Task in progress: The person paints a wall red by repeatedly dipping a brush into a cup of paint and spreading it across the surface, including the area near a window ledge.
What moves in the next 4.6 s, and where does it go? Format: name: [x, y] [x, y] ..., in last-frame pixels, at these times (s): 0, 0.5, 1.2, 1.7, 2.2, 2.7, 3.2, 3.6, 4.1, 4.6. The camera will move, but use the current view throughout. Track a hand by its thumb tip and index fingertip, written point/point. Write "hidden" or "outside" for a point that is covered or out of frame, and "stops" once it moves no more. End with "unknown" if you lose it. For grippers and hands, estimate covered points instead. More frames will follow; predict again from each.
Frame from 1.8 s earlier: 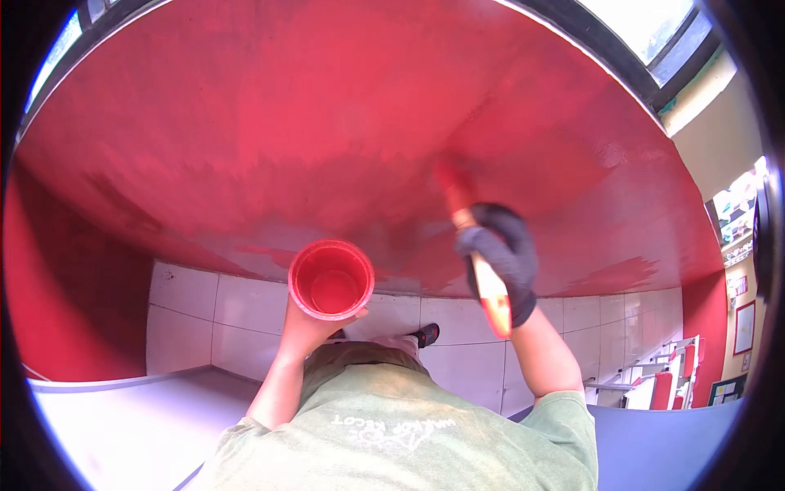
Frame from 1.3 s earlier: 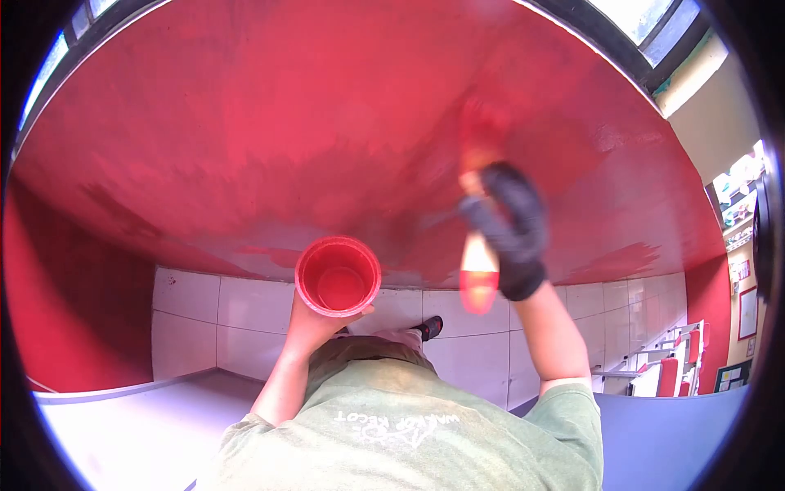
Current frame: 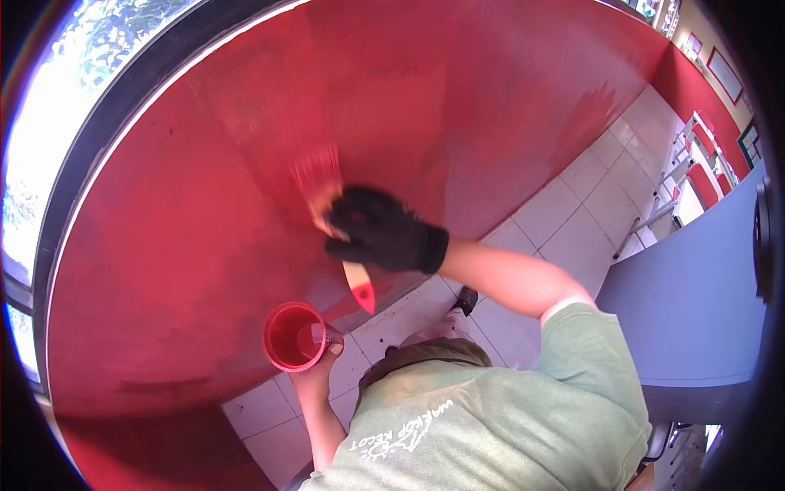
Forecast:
red paint cup: [299, 336] [314, 323] [324, 326] [330, 322] [328, 327] [329, 327] [329, 325] [329, 325] [341, 303] [353, 300]
wooden paintbrush with red tip: [336, 230] [369, 235] [308, 307] [302, 296] [305, 306] [308, 307] [312, 300] [344, 270] [372, 247] [390, 250]
left hand: [338, 347]/[301, 325] [352, 332]/[319, 312] [354, 339]/[307, 309] [357, 336]/[311, 307] [356, 339]/[311, 310] [359, 340]/[311, 310] [357, 339]/[310, 310] [359, 334]/[314, 306] [381, 314]/[342, 281] [386, 309]/[343, 278]
right hand: [348, 245]/[330, 246] [358, 252]/[349, 234] [302, 327]/[297, 310] [294, 311]/[294, 294] [297, 324]/[300, 308] [300, 324]/[302, 308] [302, 316]/[303, 299] [335, 260]/[343, 256] [373, 223]/[373, 242] [390, 239]/[391, 235]

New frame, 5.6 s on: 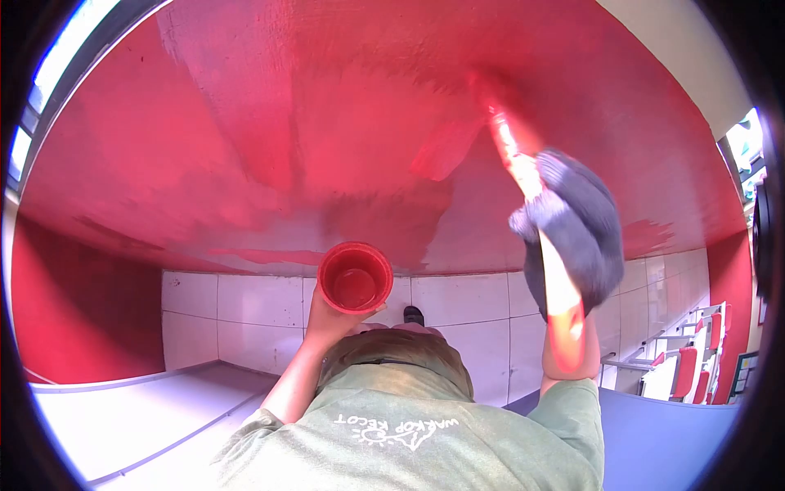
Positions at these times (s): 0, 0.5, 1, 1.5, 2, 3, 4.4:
wooden paintbrush with red tip: [534, 196] [548, 201] [453, 245] [486, 249] [591, 172] [461, 230] [493, 211]
left hand: [385, 306]/[354, 259] [383, 308]/[353, 259] [375, 312]/[340, 257] [383, 314]/[351, 266] [382, 317]/[352, 272] [379, 323]/[345, 273] [377, 322]/[345, 271]
right hand: [509, 212]/[524, 197] [523, 210]/[531, 204] [452, 262]/[443, 253] [483, 259]/[477, 246] [584, 171]/[586, 162] [463, 239]/[454, 225] [474, 218]/[475, 199]

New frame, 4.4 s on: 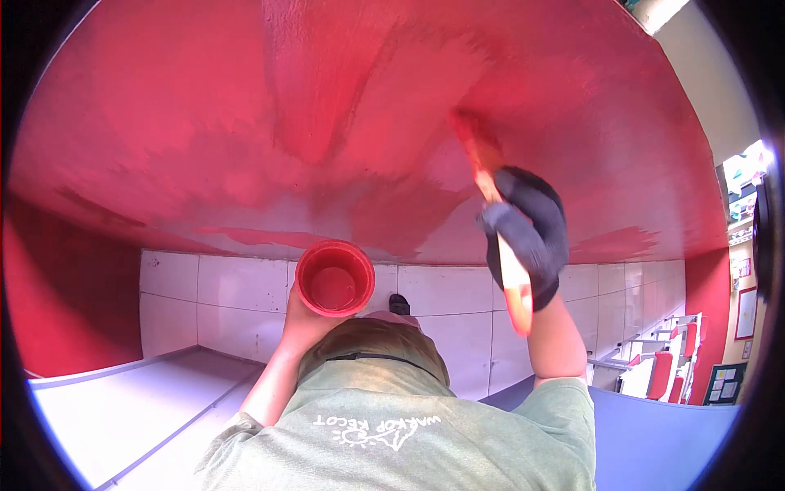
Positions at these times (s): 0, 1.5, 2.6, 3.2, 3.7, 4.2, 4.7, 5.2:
wooden paintbrush with red tip: [495, 209] [478, 175] [464, 234] [450, 259] [469, 237] [506, 242] [410, 250] [493, 191]
right hand: [474, 214]/[478, 196] [469, 193]/[461, 178] [460, 247]/[457, 240] [449, 269]/[442, 253] [464, 250]/[461, 238] [491, 254]/[497, 252] [406, 260]/[401, 252] [473, 202]/[472, 197]

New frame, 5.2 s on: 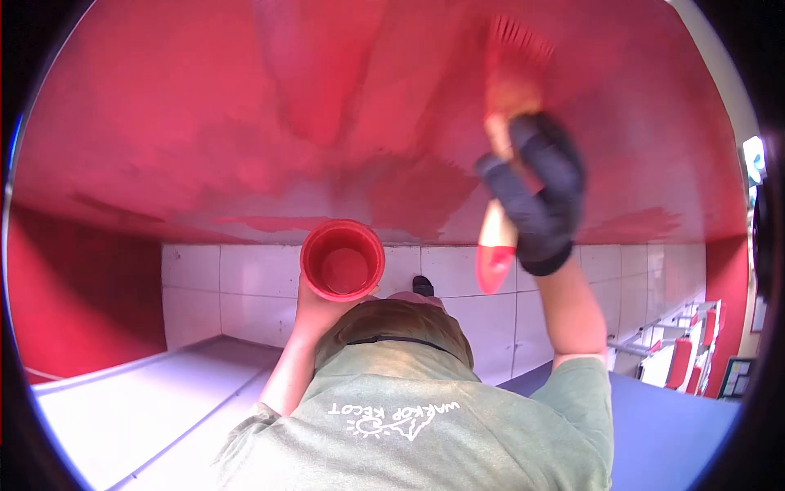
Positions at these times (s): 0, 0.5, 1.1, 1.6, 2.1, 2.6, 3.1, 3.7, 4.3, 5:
red paint cup: [342, 260] [354, 261] [351, 267] [348, 265] [348, 262] [349, 264] [349, 261] [342, 268] [335, 272] [319, 270]
wooden paintbrush with red tip: [505, 160] [465, 215] [358, 250] [359, 243] [396, 222] [411, 230] [449, 170] [487, 154] [454, 158] [371, 205]
left hand: [377, 290]/[343, 242] [375, 287]/[339, 238] [374, 295]/[334, 241] [373, 289]/[333, 240] [369, 288]/[333, 240] [379, 289]/[340, 234] [372, 287]/[335, 236] [371, 293]/[333, 242] [366, 295]/[329, 247] [351, 293]/[311, 248]
right hand: [486, 173]/[482, 167] [454, 221]/[460, 200] [341, 259]/[344, 242] [339, 255]/[345, 241] [395, 198]/[396, 200] [421, 228]/[416, 213] [450, 178]/[450, 161] [468, 152]/[467, 131] [434, 167]/[407, 163] [380, 218]/[357, 216]

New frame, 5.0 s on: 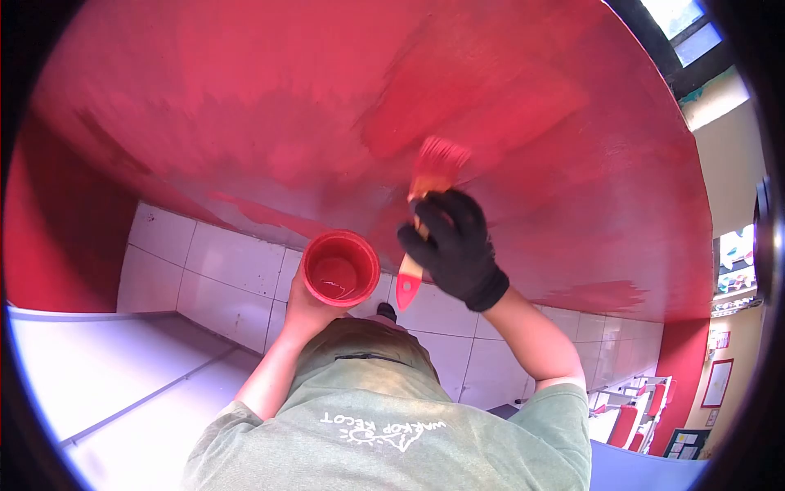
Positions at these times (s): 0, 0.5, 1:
red paint cup: [340, 269] [326, 262] [322, 261]
wooden paintbrush with red tip: [424, 218] [445, 189] [471, 226]
left hand: [367, 298]/[336, 245] [355, 292]/[321, 243] [353, 288]/[318, 241]
right hand: [426, 233]/[411, 225] [438, 208]/[431, 195] [449, 227]/[453, 210]

